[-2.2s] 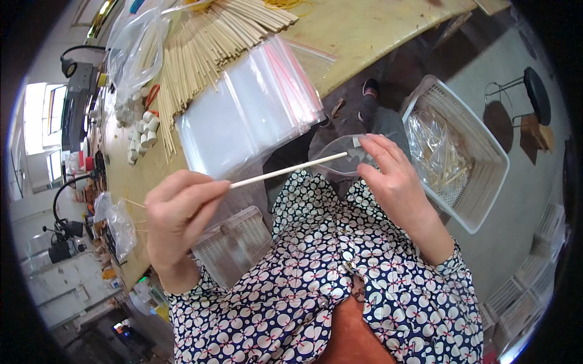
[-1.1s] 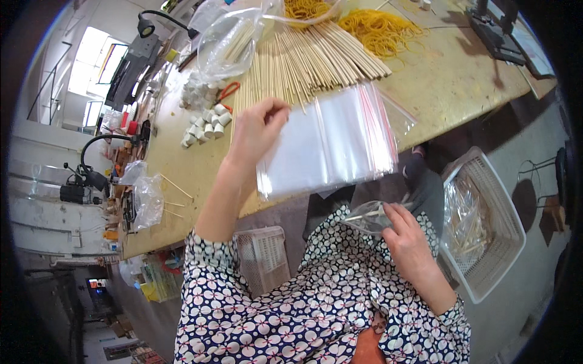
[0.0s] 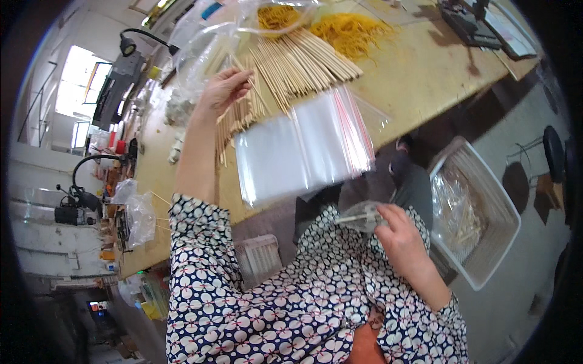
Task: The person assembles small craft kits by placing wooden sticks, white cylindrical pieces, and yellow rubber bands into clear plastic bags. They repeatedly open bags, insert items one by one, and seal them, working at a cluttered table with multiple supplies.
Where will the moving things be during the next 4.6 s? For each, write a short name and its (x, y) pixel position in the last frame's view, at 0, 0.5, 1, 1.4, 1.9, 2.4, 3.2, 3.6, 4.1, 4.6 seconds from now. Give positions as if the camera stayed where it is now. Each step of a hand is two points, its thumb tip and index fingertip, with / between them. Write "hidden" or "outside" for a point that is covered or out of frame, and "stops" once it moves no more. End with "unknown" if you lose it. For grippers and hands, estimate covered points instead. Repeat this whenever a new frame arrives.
clear zip bag: (361, 217) (361, 213) (356, 217) (364, 216) (375, 219) (377, 214) (387, 222) (375, 218) (365, 223) (358, 219)
pointed wooden sticks: (250, 84) (284, 228) (348, 219) (361, 218) (371, 218) (375, 213) hidden hidden hidden (347, 222)
small bunch of yellow rubber bands: hidden hidden hidden hidden (339, 36) (329, 32) (377, 207) (357, 220) (353, 223) (363, 221)
left hand: (245, 71)/(248, 72) (331, 218)/(331, 211) (297, 221)/(299, 213) (335, 217)/(331, 210) (338, 49)/(336, 39) (328, 29)/(326, 24) (363, 204)/(376, 204) (347, 212)/(363, 215) (345, 224)/(359, 221) (330, 236)/(331, 220)
right hand: (383, 236)/(384, 231) (376, 232)/(374, 226) (376, 235)/(375, 229) (386, 238)/(388, 231) (395, 235)/(396, 229) (399, 230)/(399, 223) (390, 238)/(390, 234) (380, 240)/(380, 235) (375, 242)/(374, 236) (375, 236)/(373, 229)

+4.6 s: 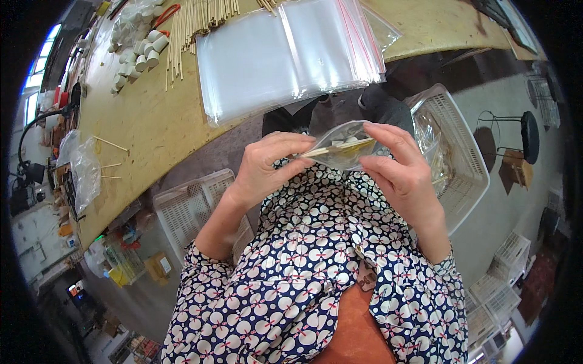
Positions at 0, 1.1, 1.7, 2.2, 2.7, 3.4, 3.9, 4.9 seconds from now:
clear zip bag: (341, 147) (339, 140) (334, 142) (357, 151) (341, 150) (443, 151) (432, 150) hidden
clear zip bag: hidden hidden hidden hidden hidden (276, 54) (297, 45) (337, 131)
left hand: (309, 166)/(311, 145) (305, 139)/(307, 135) (292, 139)/(294, 132) (341, 152)/(341, 151) (293, 168)/(292, 167) (267, 100)/(260, 103) (303, 40)/(291, 40) (350, 166)/(352, 156)
right hand: (368, 169)/(368, 159) (373, 151)/(380, 147) (382, 139)/(377, 137) (376, 144)/(376, 140) (381, 133)/(380, 133) (491, 152)/(489, 148) (461, 149)/(462, 140) (361, 152)/(363, 163)

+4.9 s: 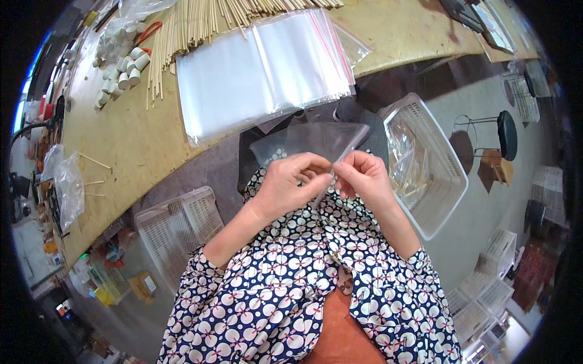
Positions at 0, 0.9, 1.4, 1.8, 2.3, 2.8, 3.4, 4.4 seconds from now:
clear zip bag: (312, 146) (332, 139) (308, 162) (294, 165) (281, 150) (303, 162) (311, 158) (313, 158)
white cylindrical piece: hidden hidden hidden hidden (192, 116) (310, 156) (322, 156) (328, 153)
left hand: (326, 178)/(326, 168) (330, 180)/(324, 173) (274, 174)/(272, 167) (135, 87)/(129, 73) (197, 126)/(187, 101) (162, 62)/(159, 61) (131, 60)/(134, 66) outside/(208, 9)
right hand: (336, 164)/(338, 174) (345, 153)/(344, 169) (337, 159)/(331, 146) (331, 170)/(316, 163) (315, 169)/(313, 163) (328, 179)/(331, 174) (338, 177)/(338, 171) (339, 177)/(340, 172)

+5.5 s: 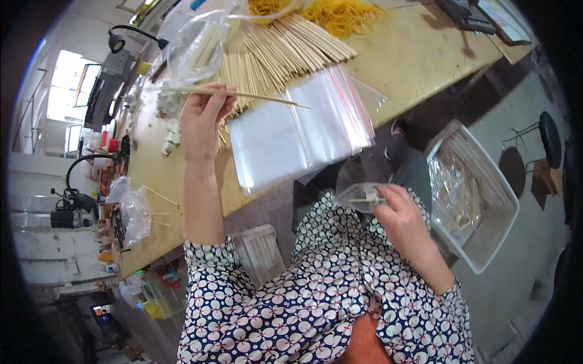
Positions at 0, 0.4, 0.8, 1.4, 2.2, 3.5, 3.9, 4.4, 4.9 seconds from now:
clear zip bag: (361, 197) (355, 196) (349, 205) (366, 200) (380, 195) (369, 194) (364, 192) (360, 197) (364, 194)
white cylindrical piece: (372, 197) (361, 188) (360, 197) hidden hidden (380, 189) (376, 191) (370, 192) hidden
pointed wooden sticks: (235, 94) (292, 211) (341, 204) (352, 207) hidden (361, 193) (358, 191) hidden hidden
wooden stick: hidden hidden hidden hidden hidden (273, 52) (337, 198) (358, 199) (361, 194)
left hand: (218, 88)/(221, 85) (326, 203)/(327, 194) (295, 199)/(295, 185) (340, 219)/(339, 214) (352, 210)/(356, 203) (270, 57)/(271, 63) (301, 206)/(305, 197) (306, 160)/(310, 154) (325, 67)/(326, 61)
right hand: (383, 217)/(383, 211) (376, 215)/(375, 210) (375, 223)/(373, 216) (360, 233)/(361, 221) (358, 228)/(359, 216) (390, 215)/(393, 209) (388, 212)/(388, 207) stops

